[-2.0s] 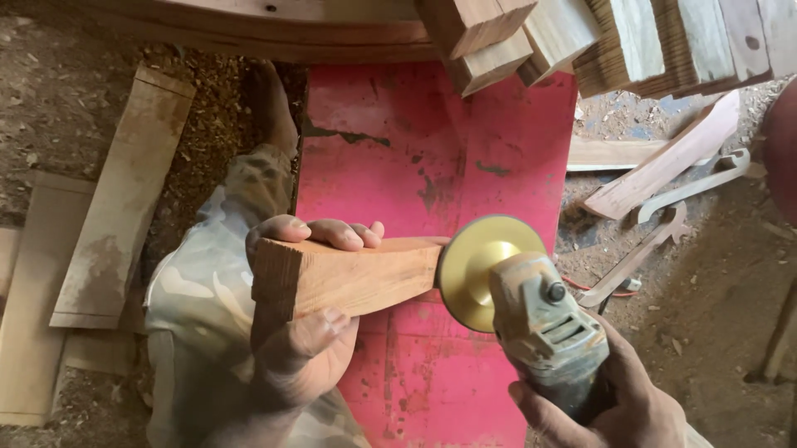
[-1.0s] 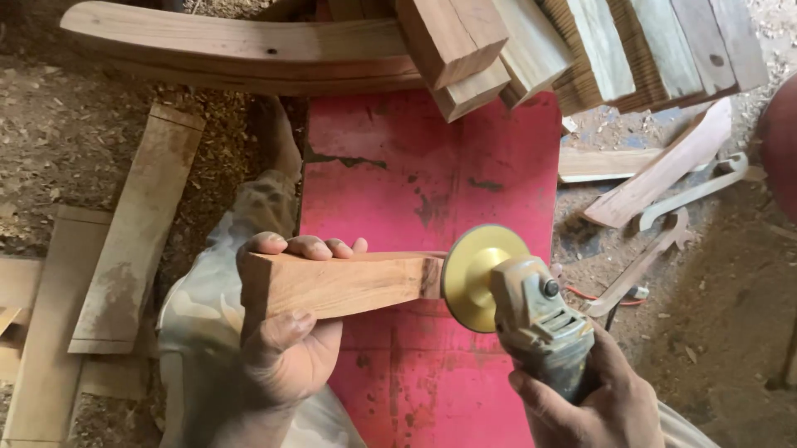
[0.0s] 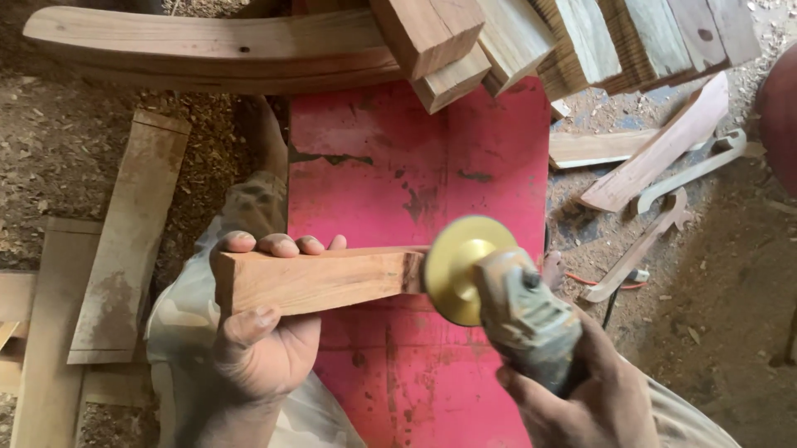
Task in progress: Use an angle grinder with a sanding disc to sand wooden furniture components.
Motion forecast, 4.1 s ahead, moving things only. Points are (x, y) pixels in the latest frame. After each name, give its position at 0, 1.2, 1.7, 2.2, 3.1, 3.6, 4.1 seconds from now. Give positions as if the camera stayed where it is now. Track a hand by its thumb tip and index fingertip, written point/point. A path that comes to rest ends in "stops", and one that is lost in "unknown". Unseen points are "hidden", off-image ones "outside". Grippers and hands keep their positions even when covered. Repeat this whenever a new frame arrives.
angle grinder with yellow sanding disc: (523, 314) (571, 352) (553, 354) (534, 356) (485, 340) (504, 334) (532, 315)
curved reddish wooden furniture leg: (331, 279) (317, 267) (331, 238) (322, 259) (295, 282) (307, 256) (303, 249)
left hand: (270, 315)/(249, 251) (179, 244)/(210, 209) (233, 230)/(226, 195) (182, 251)/(210, 220) (214, 311)/(221, 253) (169, 265)/(203, 230) (147, 237)/(191, 219)
right hand: (506, 375)/(541, 303) (554, 403)/(568, 357) unknown

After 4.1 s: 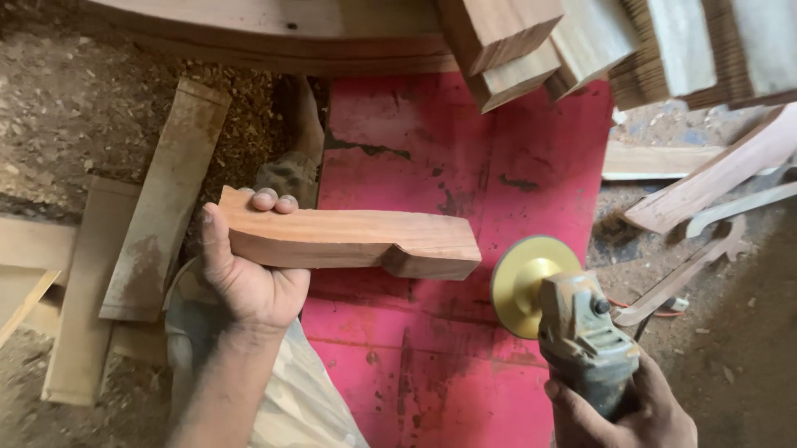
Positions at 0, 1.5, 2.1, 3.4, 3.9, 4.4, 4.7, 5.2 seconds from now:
angle grinder with yellow sanding disc: (583, 333) (538, 329) (563, 331) hidden hidden (669, 408) (549, 346) (525, 337)
curved reddish wooden furniture leg: (351, 239) (328, 213) (350, 211) (421, 259) (503, 246) (453, 248) (414, 239) (394, 224)
left hand: (204, 213)/(244, 198) (291, 228)/(274, 169) (264, 211)/(264, 161) (352, 295)/(343, 233) (524, 273)/(521, 228) (386, 220)/(390, 168) (363, 234)/(368, 186) (358, 231)/(346, 174)
right hand: (563, 391)/(599, 339) (499, 392)/(584, 319) (533, 386)/(589, 322) unknown

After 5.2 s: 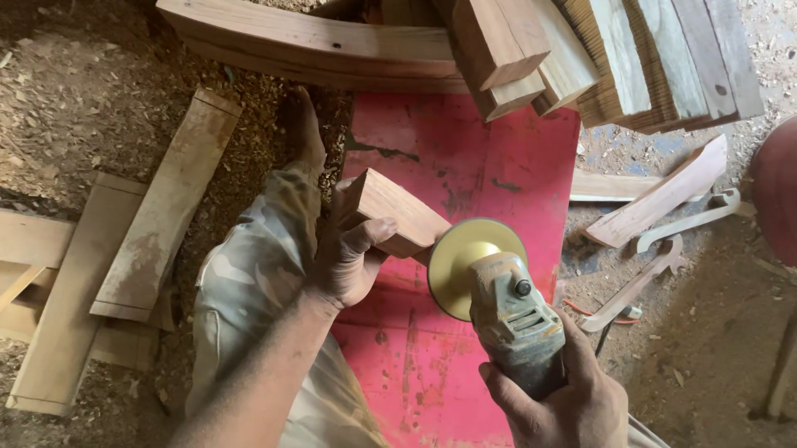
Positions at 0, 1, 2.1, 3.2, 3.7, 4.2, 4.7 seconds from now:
angle grinder with yellow sanding disc: (513, 316) (561, 351) (526, 326) (512, 309) (558, 327) (605, 351) (580, 356)
curved reddish wooden furniture leg: (411, 224) (421, 238) (418, 219) (407, 217) (412, 220) (422, 203) (427, 213)
left hand: (385, 226)/(371, 184) (362, 210)/(365, 183) (355, 199)/(342, 179) (346, 197)/(335, 187) (343, 192)/(339, 176) (344, 197)/(330, 174) (344, 205)/(345, 208)
right hand: (486, 369)/(548, 305) (544, 405)/(563, 346) (498, 374)/(569, 311) (483, 357)/(551, 297) (529, 368)/(577, 326) (581, 394)/(622, 355) (555, 406)/(593, 352)

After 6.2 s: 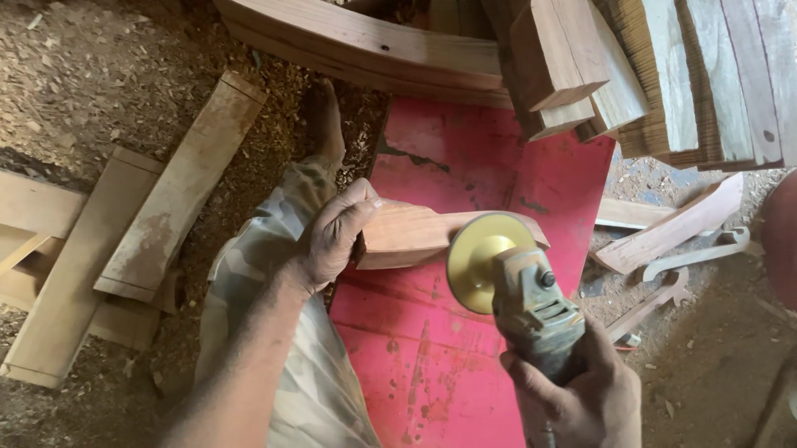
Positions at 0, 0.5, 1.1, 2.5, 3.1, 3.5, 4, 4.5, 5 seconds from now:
angle grinder with yellow sanding disc: (533, 306) (572, 299) (605, 317) (605, 350) (612, 358) (580, 343) (486, 285) (501, 282) (541, 294)
curved reddish wooden furniture leg: (441, 234) (441, 236) (450, 236) (429, 247) (437, 234) (435, 216) (400, 194) (403, 199) (430, 210)
left hand: (373, 203)/(369, 222) (373, 204)/(371, 222) (378, 205)/(373, 221) (352, 205)/(374, 212) (348, 173)/(367, 194) (339, 162)/(357, 164) (355, 159)/(377, 177) (352, 158)/(376, 172) (347, 155)/(373, 179)
right hand: (508, 357)/(553, 306) (547, 346)/(587, 302) (570, 357)/(627, 322) (572, 388)/(621, 357) (582, 399)/(601, 363) (551, 400)/(590, 339) (460, 338)/(511, 263) (476, 341)/(522, 275) (516, 344)/(559, 297)

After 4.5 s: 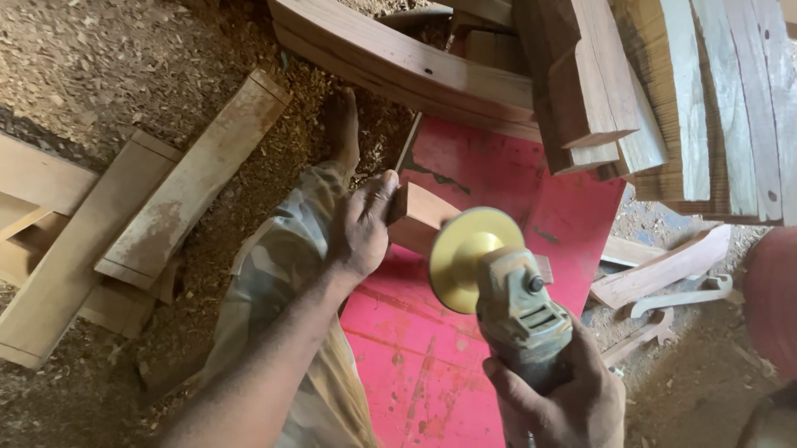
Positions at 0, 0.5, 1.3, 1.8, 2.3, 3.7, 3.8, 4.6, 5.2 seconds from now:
angle grinder with yellow sanding disc: (521, 311) (552, 325) (593, 335) (650, 373) (676, 425) (588, 404) (582, 399) (591, 391) (578, 417)
curved reddish wooden furniture leg: (430, 219) (457, 233) (466, 237) (469, 237) (524, 287) (557, 293) stops
left hand: (388, 175)/(405, 189) (381, 171)/(401, 196) (380, 168)/(398, 189) (384, 175)/(395, 195) (495, 264)/(478, 236) (528, 318)/(567, 279) (529, 321)/(565, 279) (529, 324)/(568, 281) (551, 310)/(560, 269)
right hand: (492, 366)/(541, 306) (525, 372)/(567, 330) (559, 377)/(611, 335) (615, 403)/(648, 376) outside/(663, 424) (609, 413)/(563, 397) (605, 413)/(558, 397) (605, 406)/(570, 387) (585, 445)/(565, 406)

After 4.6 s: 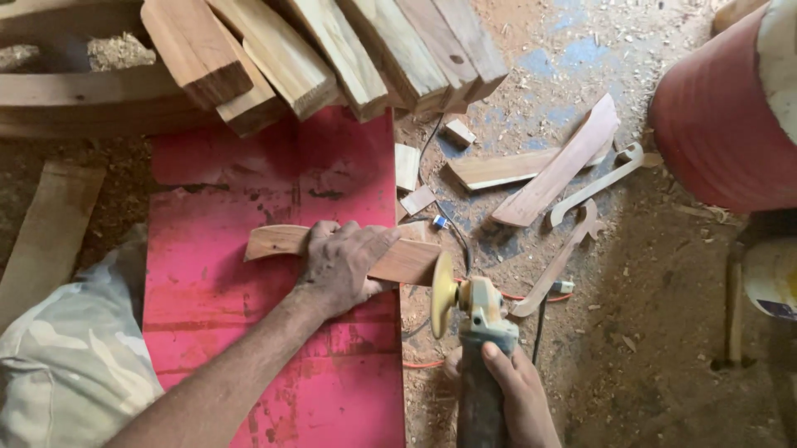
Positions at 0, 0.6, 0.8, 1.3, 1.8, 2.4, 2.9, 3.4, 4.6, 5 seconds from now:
angle grinder with yellow sanding disc: (483, 333) (499, 364) (505, 355) (487, 330) (495, 353) (473, 361) (502, 340) (484, 308) hidden hidden
curved reddish wooden furniture leg: (346, 253) (335, 251) (328, 259) (329, 259) (320, 271) (323, 267) (325, 254) (333, 253) (553, 246) (553, 246)
left hand: (386, 290)/(397, 231) (390, 268)/(388, 221) (388, 246)/(379, 242) (388, 248)/(377, 244) (381, 294)/(375, 248) (382, 305)/(379, 243) (378, 268)/(370, 227) (373, 271)/(368, 228) (504, 283)/(495, 255) outside
right hand: (489, 346)/(471, 337) (503, 394)/(492, 356) (511, 370)/(501, 341) (492, 349)/(478, 330) (500, 376)/(486, 350) (478, 383)/(465, 357) (506, 362)/(488, 343) (490, 324)/(473, 305) unknown

